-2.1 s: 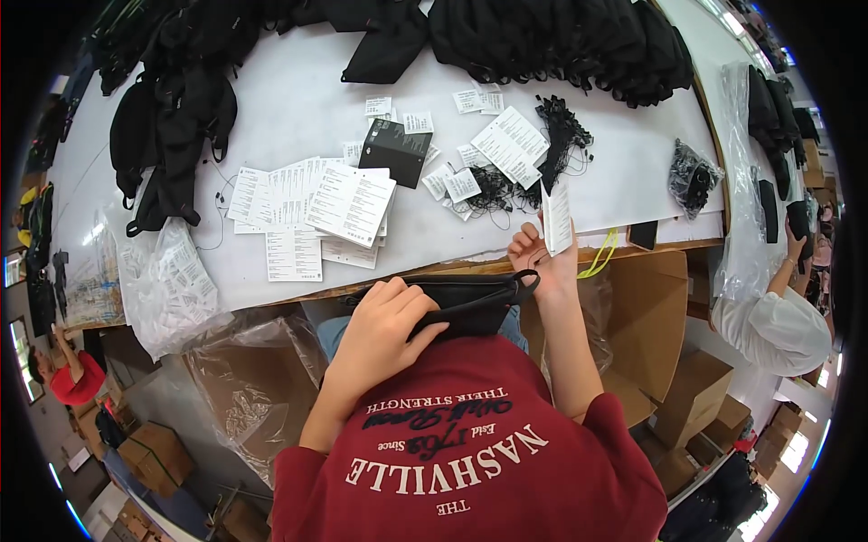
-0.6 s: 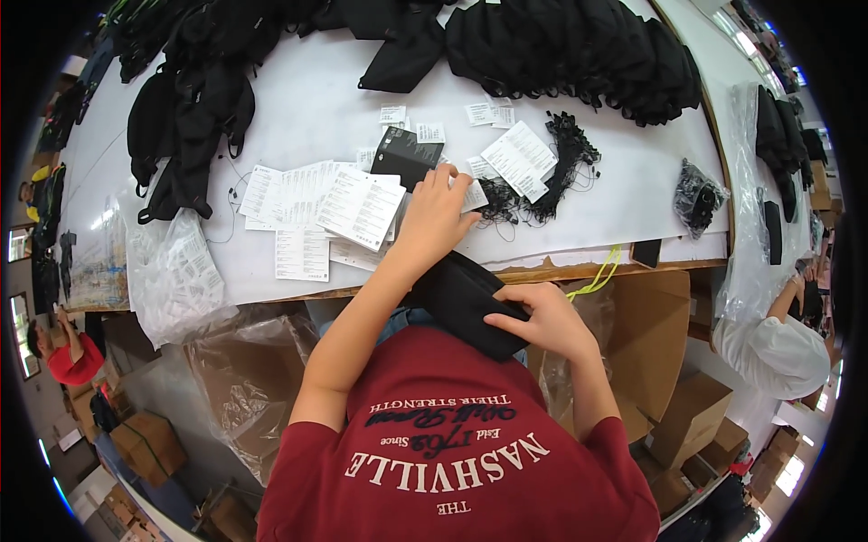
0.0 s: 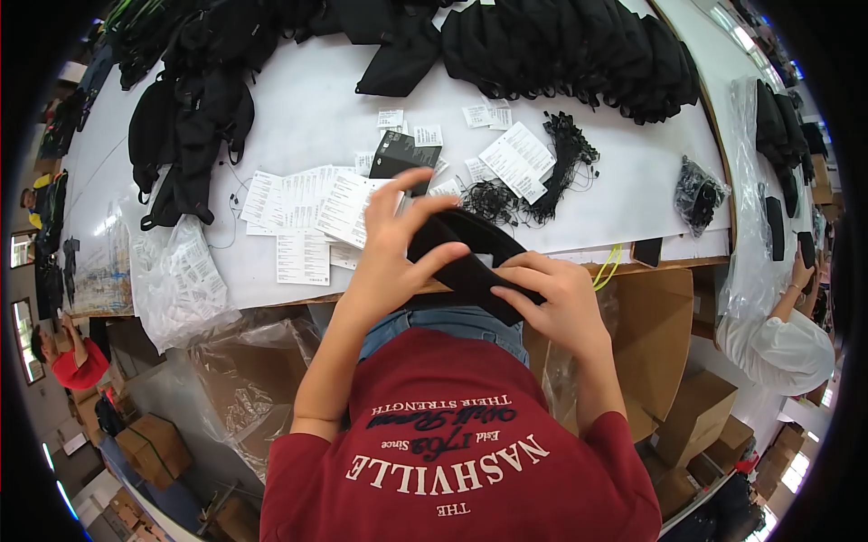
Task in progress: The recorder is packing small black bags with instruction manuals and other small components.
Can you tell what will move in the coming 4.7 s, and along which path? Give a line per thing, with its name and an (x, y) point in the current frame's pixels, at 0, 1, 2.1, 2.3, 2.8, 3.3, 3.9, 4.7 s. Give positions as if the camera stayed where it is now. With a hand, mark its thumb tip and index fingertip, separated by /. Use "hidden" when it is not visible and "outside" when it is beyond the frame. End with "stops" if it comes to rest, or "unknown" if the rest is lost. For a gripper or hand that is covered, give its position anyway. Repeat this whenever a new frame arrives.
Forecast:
black zippered pouch: (468, 264) (463, 284) (375, 232) (373, 221) (430, 268) (424, 250) (450, 196) (452, 264)
left hand: (458, 253)/(447, 216) (464, 296)/(469, 259) (364, 219)/(391, 220) (352, 218)/(378, 214) (380, 247)/(348, 192) (377, 244)/(365, 215) (464, 257)/(439, 225) (467, 274)/(453, 246)
right hand: (499, 291)/(499, 277) (513, 226)/(522, 195) (426, 322)/(428, 309) (436, 295)/(443, 265) (482, 287)/(484, 226) (480, 261)/(477, 220) (497, 244)/(506, 233) (481, 289)/(474, 257)

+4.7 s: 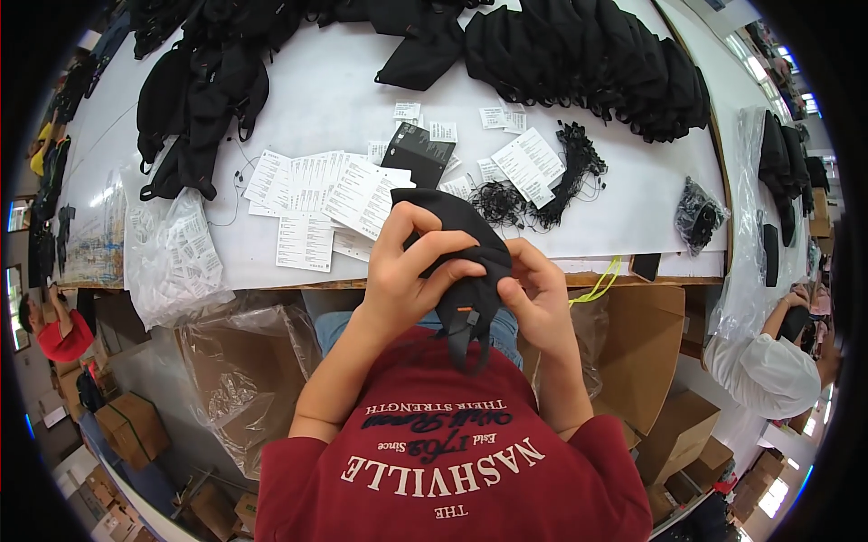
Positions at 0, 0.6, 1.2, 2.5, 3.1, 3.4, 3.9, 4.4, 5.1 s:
black zippered pouch: (464, 257) (496, 273) (497, 270) outside (467, 10) outside (572, 10) (556, 22) (556, 22)
thin black tag string: hidden hidden hidden hidden hidden hidden hidden (498, 182) (543, 116)
left hand: (478, 269)/(468, 239) (476, 282)/(483, 249) (446, 288)/(441, 253) outside outside (396, 338)/(475, 398) (433, 332)/(454, 347) (344, 201)/(314, 173) (352, 201)/(336, 198)
right hand: (491, 284)/(486, 253) (528, 294)/(523, 258) (569, 280)/(566, 258) (501, 40)/(495, 22) (487, 41)/(498, 30) (515, 19)/(530, 14) (557, 45)/(563, 32) (482, 185)/(492, 180) (535, 121)/(533, 107)

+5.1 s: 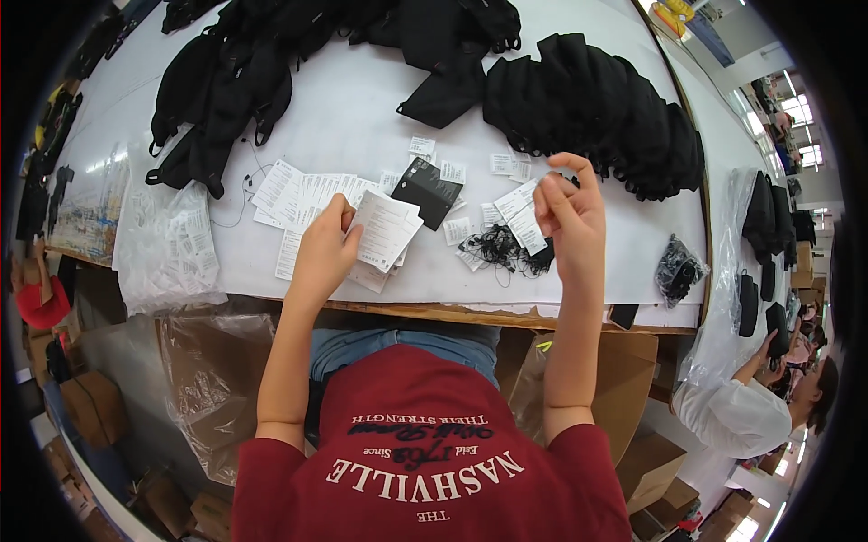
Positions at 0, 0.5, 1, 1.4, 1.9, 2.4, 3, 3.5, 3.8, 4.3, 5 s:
black and white hang tag: (384, 229) (405, 249) (411, 265) (405, 290) (406, 279) (463, 227) (491, 247) (506, 263) (488, 275) (480, 282) hidden
thin black tag string: (553, 176) (442, 235) (443, 236) (439, 256) (420, 243) (491, 258) (508, 271) (514, 283) (498, 295) (492, 301) hidden
bunch of black pouches: (258, 88) (258, 88) (258, 88) (258, 88) (258, 88) (258, 88) (316, 42) (476, 168) (464, 168) stops
black zippered pouch: hidden hidden hidden hidden hidden hidden hidden (494, 223) (471, 240) (470, 241) (506, 258)
left hand: (359, 226)/(344, 220) (426, 263)/(413, 237) (423, 263)/(418, 250) (401, 255)/(415, 264) (410, 237)/(409, 232) (280, 116)/(250, 89) (302, 97)/(284, 83) (471, 206)/(479, 168) (420, 186)/(420, 172) (430, 240)/(427, 227) (455, 306)/(464, 296)
right hand: (547, 180)/(546, 166) (447, 247)/(459, 214) (443, 246)/(457, 215) (439, 262)/(445, 255) (430, 261)/(430, 261) (493, 242)/(491, 242) (513, 262)/(511, 262) (518, 283)/(517, 280) (501, 287)/(499, 285) (491, 295)/(489, 293) (464, 311)/(469, 305)

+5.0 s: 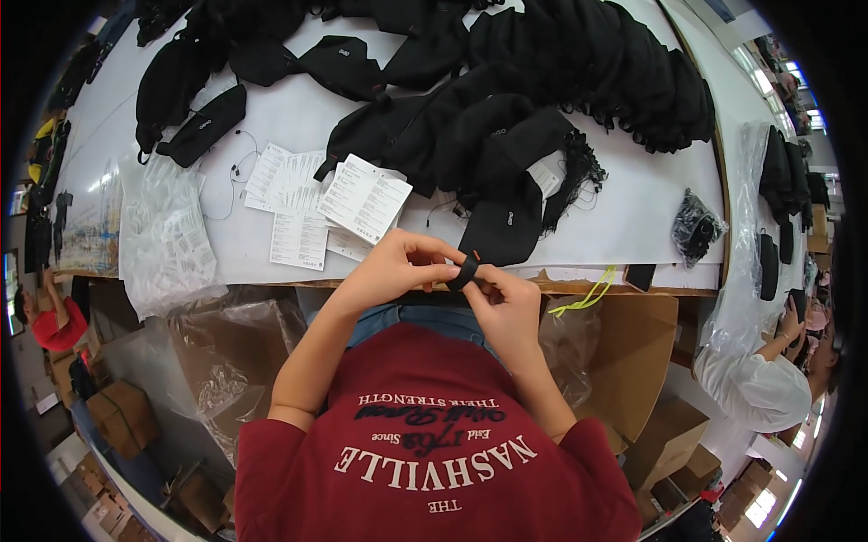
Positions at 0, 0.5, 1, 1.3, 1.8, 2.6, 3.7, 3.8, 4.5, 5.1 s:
black and white hang tag: hidden hidden (454, 290) hidden hidden (513, 336) hidden hidden hidden (470, 309)
black zippered pouch: (505, 220) (501, 219) (495, 221) (494, 222) (494, 224) (544, 251) (479, 279) (479, 281) (424, 330) (425, 328)
left hand: (453, 274)/(463, 263) (450, 261)/(447, 257) (447, 273)/(449, 271) (457, 292)/(454, 291) (457, 299)/(452, 298) (514, 321)/(526, 286) (448, 295)/(465, 275) (445, 296)/(463, 278) (412, 371)/(414, 347) (411, 358)/(419, 344)
right hand: (465, 280)/(470, 273) (462, 276)/(463, 271) (497, 273)/(498, 259) (480, 278)/(479, 258) (471, 285)/(477, 265) (558, 270)/(565, 267) (522, 319)/(529, 309) (521, 319)/(528, 309) (455, 313)/(451, 300) (533, 242)/(543, 233)

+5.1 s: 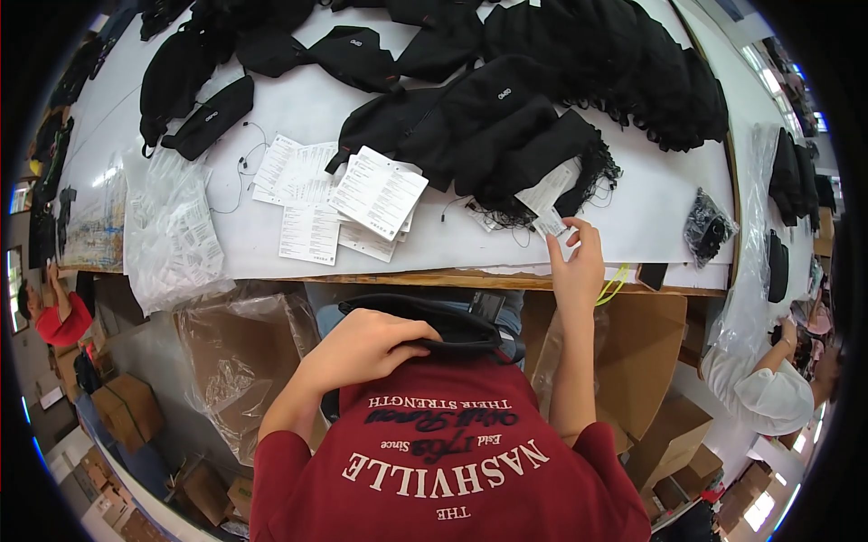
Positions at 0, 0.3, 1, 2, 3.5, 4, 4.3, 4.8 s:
black and white hang tag: (487, 306) hidden hidden (525, 319) (427, 273) hidden hidden hidden
black zippered pouch: (441, 325) (444, 318) (433, 287) (370, 267) (416, 288) (437, 307) (442, 309) (404, 257)
small white sachet: (549, 225) (544, 229) (450, 303) hidden hidden hidden hidden hidden
left hand: (425, 355)/(434, 342) (432, 352)/(434, 329) (419, 326)/(438, 314) (337, 299)/(352, 276) (409, 319)/(426, 306) (417, 324)/(426, 316) (427, 315)/(434, 301) (419, 292)/(400, 236)
right hand: (549, 238)/(559, 230) (551, 235)/(561, 225) (470, 315)/(476, 305) (516, 342)/(518, 318) (453, 285)/(458, 280) (463, 302)/(467, 292) (459, 321)/(471, 317) (453, 314)/(460, 292)

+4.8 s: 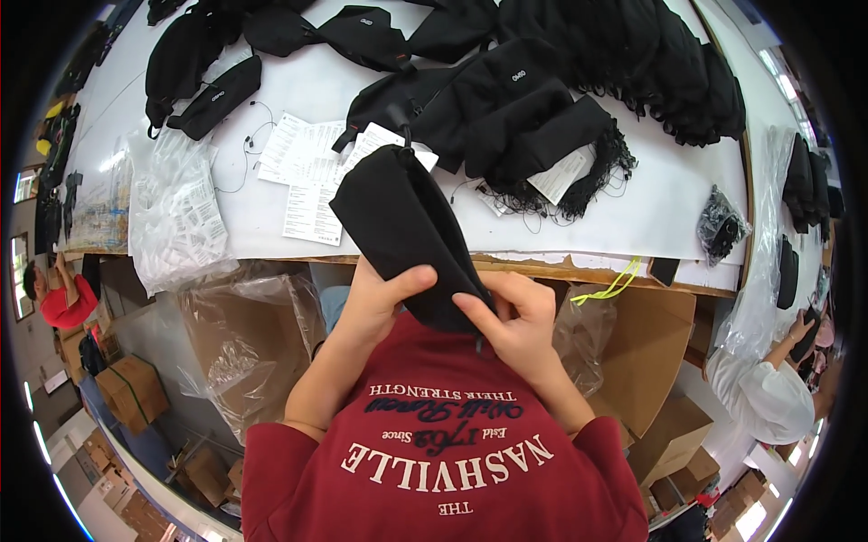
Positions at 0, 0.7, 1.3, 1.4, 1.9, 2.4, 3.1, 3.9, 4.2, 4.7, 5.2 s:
black zippered pouch: (410, 237) (460, 268) (396, 222) (393, 217) (399, 228) (406, 238) (424, 213) (438, 270) (422, 261) (439, 270) (453, 286)
left hand: (423, 273)/(407, 216) (474, 276)/(469, 242) (371, 188)/(401, 184) (379, 191)/(397, 182) (395, 205)/(395, 188) (394, 214)/(405, 201) (367, 220)/(405, 197) (381, 272)/(379, 234) (381, 291)/(367, 259) (386, 289)/(393, 273) (399, 314)/(393, 265)
right hand: (458, 298)/(466, 275) (513, 212)/(526, 202) (446, 333)/(447, 321) (455, 314)/(454, 292) (468, 281)/(463, 222) (511, 256)/(494, 209) (464, 292)/(441, 247) (521, 273)/(516, 231) (518, 275)/(521, 238) (507, 284)/(523, 262) (507, 343)/(520, 291)

